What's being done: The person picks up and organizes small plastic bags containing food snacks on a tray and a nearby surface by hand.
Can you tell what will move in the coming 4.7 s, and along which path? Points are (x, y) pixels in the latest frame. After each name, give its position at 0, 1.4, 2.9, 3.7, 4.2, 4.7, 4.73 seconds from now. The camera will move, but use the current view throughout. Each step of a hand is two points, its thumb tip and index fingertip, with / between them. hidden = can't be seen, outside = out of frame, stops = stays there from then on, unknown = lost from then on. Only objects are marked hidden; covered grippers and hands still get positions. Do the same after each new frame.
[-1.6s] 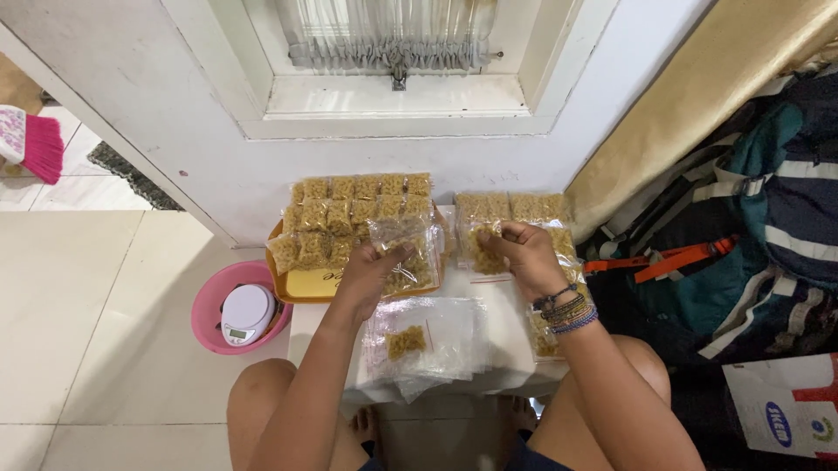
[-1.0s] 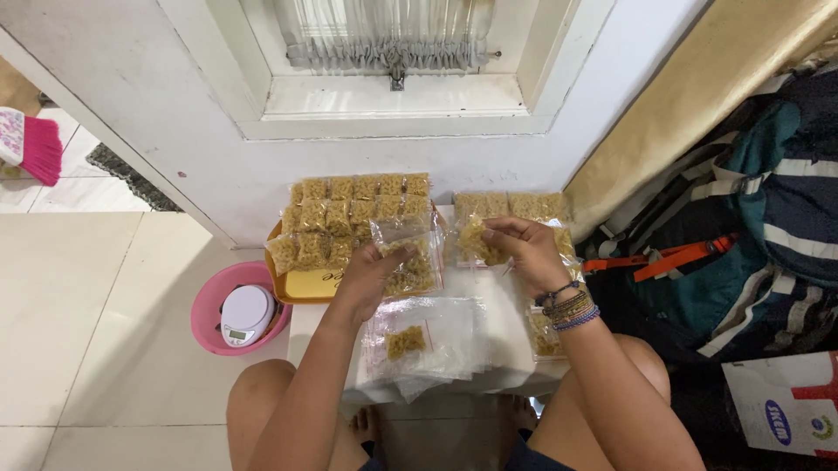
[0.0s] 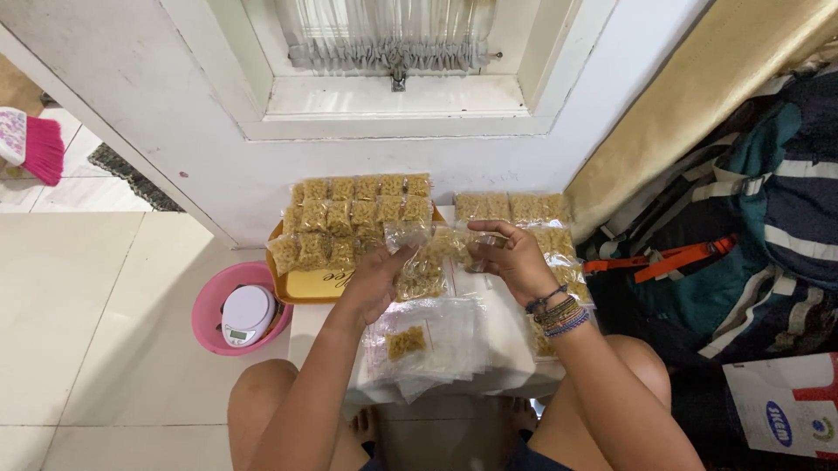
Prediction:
small clear snack packet: (454, 243) (434, 239) (430, 239) stops
left hand: (415, 245)/(401, 265) (396, 236)/(409, 250) (416, 247)/(419, 248) (431, 258)/(433, 249) (439, 251)/(419, 268) (437, 257)/(430, 256) (436, 257)/(429, 258)
right hand: (472, 250)/(470, 225) (476, 230)/(472, 240) (469, 245)/(468, 239) (469, 247)/(458, 245) (482, 239)/(467, 232) (464, 261)/(462, 247) (463, 263)/(463, 249)

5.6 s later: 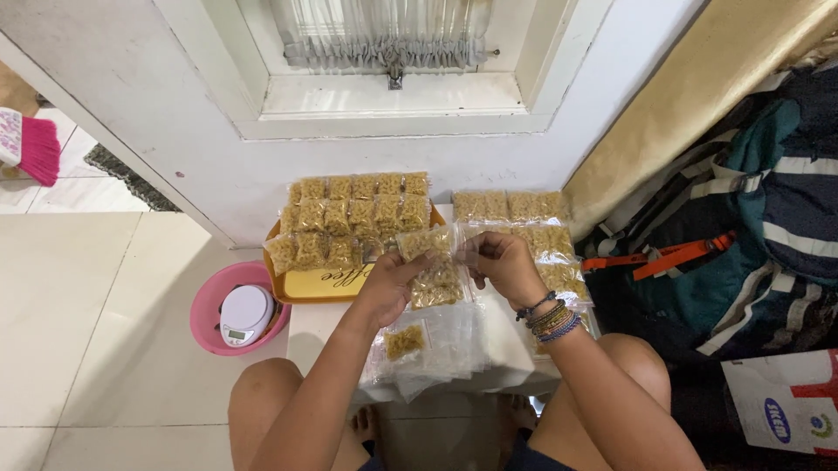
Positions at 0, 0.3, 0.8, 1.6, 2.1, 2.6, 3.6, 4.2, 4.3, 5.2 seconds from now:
large zip bag of snack packets: (432, 267) (429, 267) (427, 267) (431, 257) (443, 267) (450, 268) (460, 290) (448, 280) stops
left hand: (431, 259)/(427, 258) (445, 256)/(438, 250) (441, 255)/(431, 246) (438, 244)/(428, 240) (453, 256)/(442, 252) (458, 276)/(447, 251) (459, 271)/(453, 261) (428, 251)/(422, 245) (424, 253)/(420, 244) (406, 253)/(410, 245)
right hand: (459, 256)/(464, 255) (462, 256)/(463, 253) (459, 255)/(461, 248) (465, 258)/(458, 254) (463, 261)/(456, 255) (476, 252)/(470, 246) (461, 271)/(458, 262) (482, 255)/(477, 243) (483, 255)/(478, 243) (496, 250)/(484, 245)

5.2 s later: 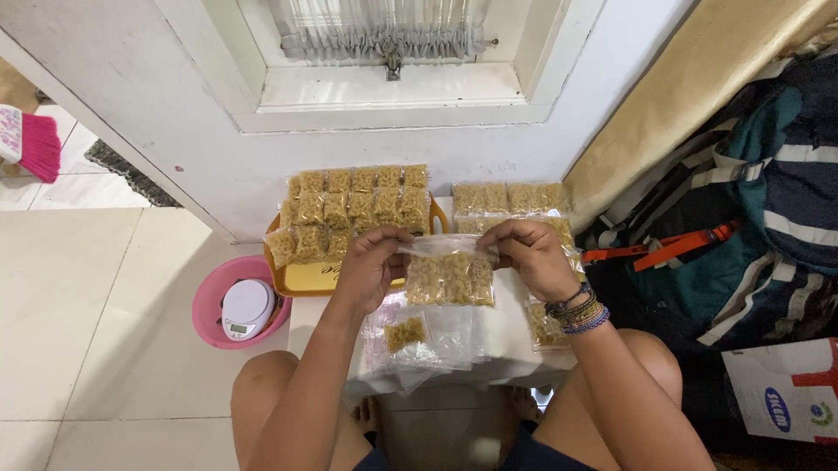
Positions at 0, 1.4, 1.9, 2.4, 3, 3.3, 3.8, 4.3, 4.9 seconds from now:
large zip bag of snack packets: (449, 272) (452, 270) (452, 267) (459, 260) (484, 256) (476, 244) (462, 254) (453, 257) (448, 269)
left hand: (406, 245)/(410, 236) (416, 233)/(419, 243) (442, 252)/(434, 262) (450, 270)/(452, 255) (454, 287)/(480, 281) (421, 246)/(431, 231) (457, 273)/(442, 263) (453, 270)/(440, 261) (452, 264)/(445, 259)
right hand: (495, 241)/(484, 236) (500, 246)/(490, 248) (505, 245)/(494, 247) (499, 233)/(486, 254) (492, 252)/(498, 266) (501, 252)/(498, 255) (473, 265)/(479, 258) (457, 261)/(465, 255) (457, 264)/(472, 272)

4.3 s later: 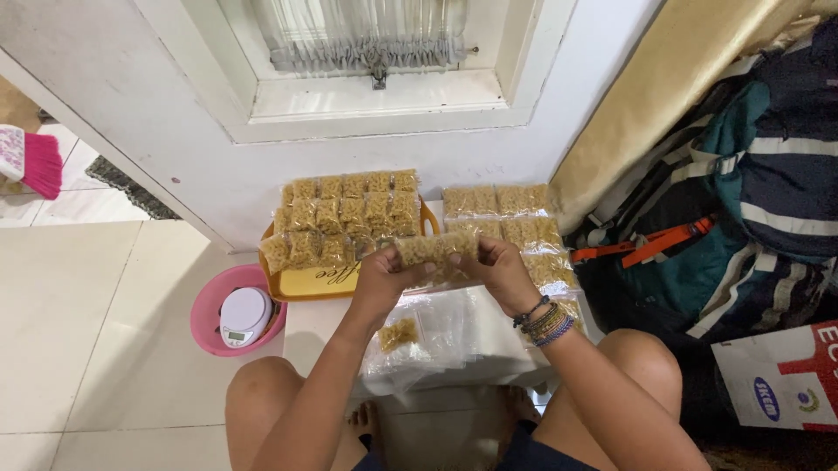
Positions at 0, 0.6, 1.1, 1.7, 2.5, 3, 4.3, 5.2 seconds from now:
large zip bag of snack packets: (437, 255) (433, 267) (431, 261) (441, 253) (517, 202) (536, 191) (523, 196) (523, 196)
left hand: (437, 267)/(425, 259) (436, 262)/(430, 257) (434, 268)/(425, 254) (426, 265)/(418, 254) (404, 243)/(398, 226) (405, 240)/(402, 224) (410, 239)/(403, 229) (389, 336)/(394, 329)
right hand: (441, 258)/(449, 252) (441, 261)/(456, 268) (452, 258)/(463, 259) (465, 258)/(468, 239) (542, 204)/(547, 167) (557, 188)/(558, 167) (536, 199)/(536, 169) (413, 327)/(412, 311)

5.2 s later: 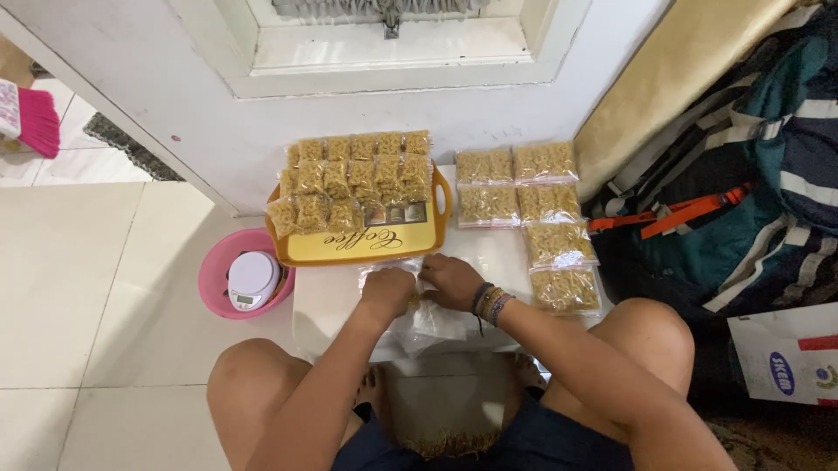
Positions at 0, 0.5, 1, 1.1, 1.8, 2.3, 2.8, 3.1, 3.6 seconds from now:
empty clear zip bag: (426, 298) (438, 292) (426, 217) (423, 214) (457, 209) (444, 200) (406, 183) (369, 172) (368, 174)
left hand: (398, 304)/(404, 296) (387, 300)/(391, 297) (436, 249)/(410, 230) (429, 226)/(416, 217) (449, 240)/(444, 233) (451, 236)/(429, 199) (407, 196)/(409, 191) (370, 188)/(365, 177) (363, 190)/(360, 176)
right hand: (424, 296)/(422, 279) (442, 265)/(443, 261) (468, 223)/(468, 211) (468, 217)/(469, 205) (468, 224)/(473, 161) (476, 196)/(475, 188) (483, 179)/(464, 188) (401, 234)/(410, 232) (353, 233)/(357, 222)

